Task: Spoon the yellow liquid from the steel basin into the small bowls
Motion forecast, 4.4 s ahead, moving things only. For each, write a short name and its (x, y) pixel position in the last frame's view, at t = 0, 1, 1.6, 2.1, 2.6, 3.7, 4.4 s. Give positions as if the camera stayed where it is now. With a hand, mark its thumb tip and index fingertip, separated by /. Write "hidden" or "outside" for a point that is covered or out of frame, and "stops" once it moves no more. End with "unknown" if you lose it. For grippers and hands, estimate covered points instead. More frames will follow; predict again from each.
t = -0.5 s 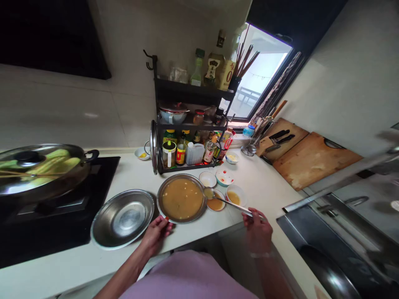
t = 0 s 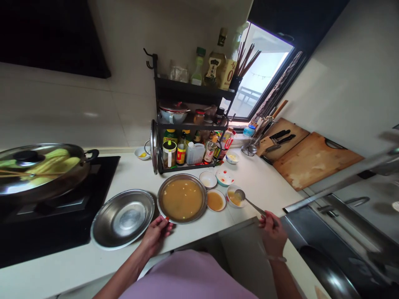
long-handled steel spoon: (252, 205) (200, 211) (210, 212) (224, 206) (255, 203) (203, 211) (216, 208)
right hand: (268, 213)/(265, 212) (219, 209)/(217, 211) (231, 210)/(229, 213) (247, 210)/(244, 211) (275, 211)/(273, 212) (221, 213)/(217, 212) (236, 209)/(233, 210)

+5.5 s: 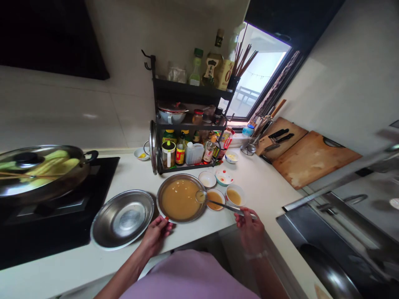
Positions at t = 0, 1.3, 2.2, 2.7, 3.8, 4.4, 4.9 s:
long-handled steel spoon: (222, 205) (194, 210) (218, 204) (254, 203) (192, 206) (202, 204) (231, 199)
right hand: (245, 208)/(242, 209) (207, 214)/(203, 213) (239, 206)/(236, 207) (273, 209)/(271, 210) (204, 204)/(202, 205) (220, 204)/(219, 205) (255, 207)/(253, 207)

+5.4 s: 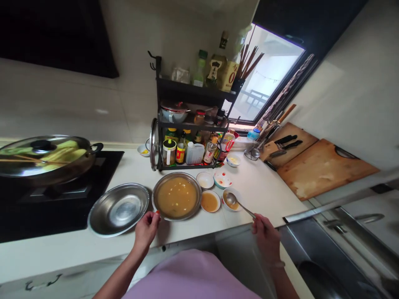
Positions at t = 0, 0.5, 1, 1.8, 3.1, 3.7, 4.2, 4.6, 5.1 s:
long-handled steel spoon: (243, 208) (249, 205) (239, 193) (197, 203) (253, 207) (200, 207) (206, 203) (216, 202) (253, 206)
left hand: (161, 211)/(158, 220) (178, 200)/(179, 194) (156, 218)/(156, 222) (163, 211)/(160, 220) stops
right hand: (257, 218)/(254, 215) (262, 221)/(254, 214) (258, 206)/(252, 201) (212, 198)/(208, 199) (268, 219)/(263, 214) (212, 212)/(206, 210) (223, 201)/(221, 200) (236, 201)/(234, 201) (272, 210)/(268, 210)

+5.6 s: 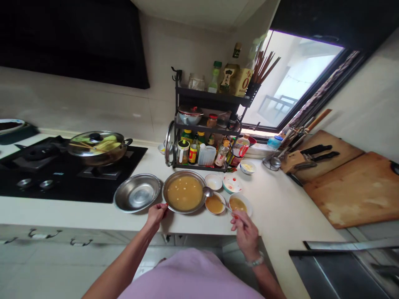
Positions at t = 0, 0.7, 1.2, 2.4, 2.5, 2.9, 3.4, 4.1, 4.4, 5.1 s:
long-handled steel spoon: (223, 203) (202, 200) (217, 203) (206, 203) (198, 200) (192, 200) (215, 203) (260, 215) (253, 212) (204, 205)
right hand: (239, 219)/(232, 213) (217, 201)/(216, 201) (236, 204)/(235, 206) (220, 211)/(215, 208) (210, 207)/(206, 205) (207, 198)/(205, 199) (233, 205)/(232, 206) (282, 224)/(278, 223) (265, 232)/(259, 224) (218, 205)/(216, 204)

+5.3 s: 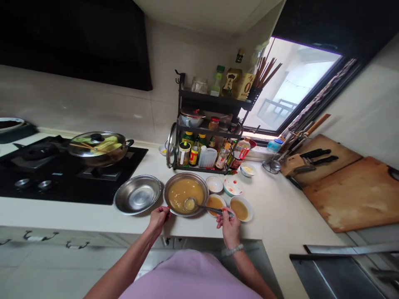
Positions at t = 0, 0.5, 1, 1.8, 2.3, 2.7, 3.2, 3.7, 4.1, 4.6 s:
long-handled steel spoon: (208, 208) (212, 207) (220, 205) (260, 216) (202, 206) (209, 205) (245, 208) (262, 214) (232, 210) (206, 209)
left hand: (171, 208)/(168, 212) (178, 211)/(173, 217) (179, 212)/(174, 218) (175, 210)/(170, 216) stops
right hand: (224, 209)/(222, 209) (230, 208)/(228, 209) (238, 205)/(237, 207) (274, 233)/(269, 227) (215, 213)/(209, 211) (227, 204)/(225, 206) (268, 214)/(265, 215) (276, 237)/(269, 229) (249, 225)/(243, 220) (222, 211)/(219, 210)

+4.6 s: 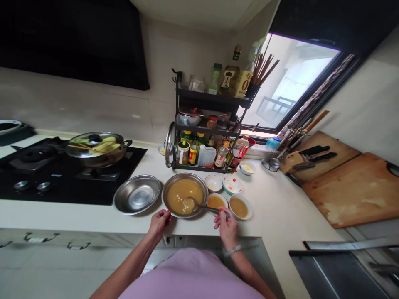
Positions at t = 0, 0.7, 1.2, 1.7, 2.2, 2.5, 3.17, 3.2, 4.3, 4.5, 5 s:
long-handled steel spoon: (205, 208) (259, 215) (252, 211) (207, 206) (220, 201) (240, 195) (239, 189) (235, 189) (231, 195) (244, 191) (245, 191)
right hand: (221, 210)/(218, 209) (281, 224)/(280, 224) (265, 235)/(260, 228) (220, 208)/(216, 207) (237, 203)/(236, 203) (258, 198)/(257, 200) (249, 204)/(245, 199) (247, 204)/(244, 199) (248, 198)/(247, 199) (261, 195)/(261, 196) (253, 199)/(250, 196)

